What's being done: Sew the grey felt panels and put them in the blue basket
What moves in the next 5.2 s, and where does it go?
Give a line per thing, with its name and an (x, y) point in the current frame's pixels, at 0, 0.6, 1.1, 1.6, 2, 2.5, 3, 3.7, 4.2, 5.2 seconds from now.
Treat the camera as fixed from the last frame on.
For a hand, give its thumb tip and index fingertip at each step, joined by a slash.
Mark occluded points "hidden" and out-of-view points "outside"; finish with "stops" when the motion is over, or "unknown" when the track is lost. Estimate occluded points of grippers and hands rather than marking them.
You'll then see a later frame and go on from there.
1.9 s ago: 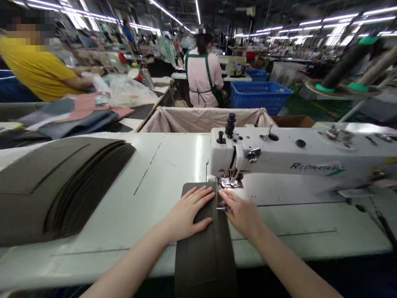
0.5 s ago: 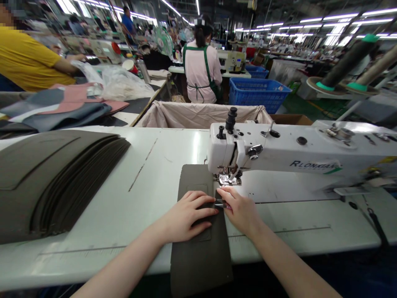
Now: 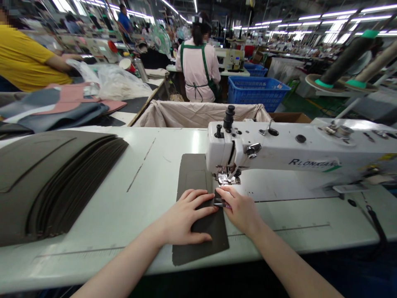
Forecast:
grey felt panel: (198, 203) (197, 177) (194, 167) (194, 157) (194, 155) (193, 154) (193, 154) (190, 240) (195, 245) (197, 239)
thread snips: (221, 204) (221, 204) (221, 204) (222, 204) (221, 204) (222, 204) (222, 202) (249, 241) (273, 275) (277, 285)
left hand: (210, 238)/(219, 209) (207, 217)/(219, 211) (205, 208)/(216, 198) (205, 197)/(213, 183) (205, 196)/(212, 181) (205, 194)/(210, 176) (203, 186)/(204, 170) (177, 262)/(191, 255) (253, 269)/(260, 264) (189, 238)/(186, 204)
right hand: (226, 203)/(217, 189) (227, 203)/(217, 190) (228, 203)/(217, 189) (230, 203)/(217, 190) (229, 203)/(217, 190) (228, 203)/(217, 190) (227, 204)/(217, 192) (277, 284)/(272, 288) (274, 286)/(273, 286) (265, 277)/(264, 287)

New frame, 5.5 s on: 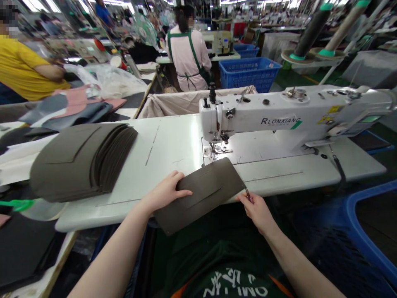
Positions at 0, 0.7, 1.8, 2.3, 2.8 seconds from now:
grey felt panel: (198, 195) (189, 216) (201, 228) (203, 228) (203, 223)
thread snips: (249, 195) (237, 205) (228, 193) (227, 185) (235, 166)
left hand: (193, 191)/(185, 185) (184, 203)/(188, 185) unknown
right hand: (241, 194)/(238, 199) (225, 207)/(227, 203) (218, 194)/(222, 203) (218, 186)/(227, 201) (223, 167)/(220, 173)

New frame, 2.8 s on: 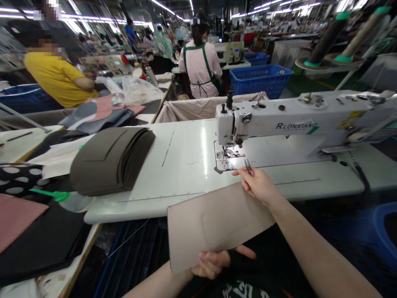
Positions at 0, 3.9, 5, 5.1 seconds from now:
grey felt panel: (218, 223) outside hidden hidden
thread snips: (249, 169) outside (229, 168) (229, 169)
right hand: (238, 170)/(234, 176) outside (234, 169)/(226, 159) (234, 169)/(225, 159)

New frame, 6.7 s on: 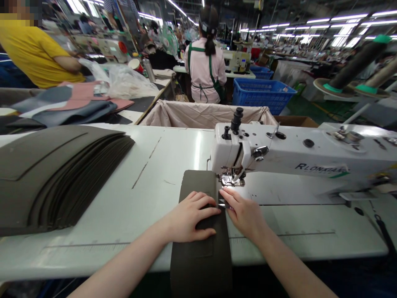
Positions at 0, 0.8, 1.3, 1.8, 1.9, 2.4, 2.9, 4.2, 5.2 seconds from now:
grey felt panel: (200, 228) (201, 203) (200, 179) (198, 167) (198, 165) (199, 157) (198, 156) (199, 156) (197, 239)
thread snips: (224, 205) (224, 205) (224, 206) (224, 205) (224, 205) (225, 206) (225, 205) hidden (279, 283)
left hand: (214, 233)/(222, 215) (212, 215)/(222, 207) (211, 214)/(221, 207) (209, 208)/(217, 200) (209, 208)/(217, 198) (213, 204)/(216, 184) (214, 204)/(216, 182) (213, 203)/(213, 180) (191, 238)/(207, 228)
right hand: (231, 207)/(221, 191) (231, 206)/(221, 192) (231, 206)/(221, 192) (231, 206)/(221, 192) (232, 207)/(221, 192) (233, 207)/(221, 192) (232, 207)/(221, 192) (231, 206)/(221, 193) (279, 290)/(277, 292)

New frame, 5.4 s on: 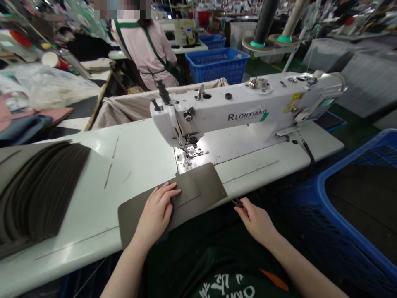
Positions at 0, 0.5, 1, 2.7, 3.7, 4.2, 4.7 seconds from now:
grey felt panel: (174, 203) (174, 201) (176, 204) outside (138, 249) (129, 254) (125, 259)
thread snips: (239, 204) (230, 200) (265, 212) (216, 167) (177, 218) (194, 231) (198, 234)
left hand: (170, 202)/(180, 193) (170, 200)/(179, 192) (144, 255)/(142, 225) outside (123, 245)/(102, 239) (112, 255)/(124, 234) (106, 266)/(116, 242)
right hand: (238, 209)/(240, 210) (231, 205)/(232, 207) (256, 216)/(265, 217) (206, 170)/(201, 174) (163, 228)/(166, 220) (177, 244)/(190, 247) (178, 249)/(191, 250)

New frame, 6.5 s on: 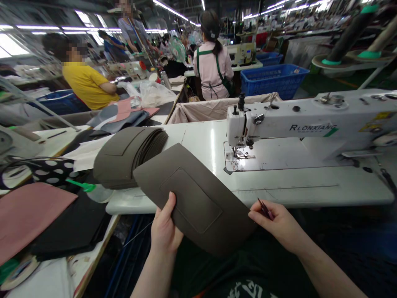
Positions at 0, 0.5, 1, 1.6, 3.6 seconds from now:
grey felt panel: (194, 201) (194, 200) (196, 200) (185, 186) outside
thread snips: (265, 209) (272, 207) (273, 208) (270, 190) outside
left hand: (172, 194)/(168, 183) (169, 195)/(166, 183) (171, 195)/(172, 183) (176, 189)/(167, 172) unknown
right hand: (250, 213)/(253, 218) (257, 213)/(254, 212) (261, 218)/(251, 209) (257, 193)/(252, 192) outside

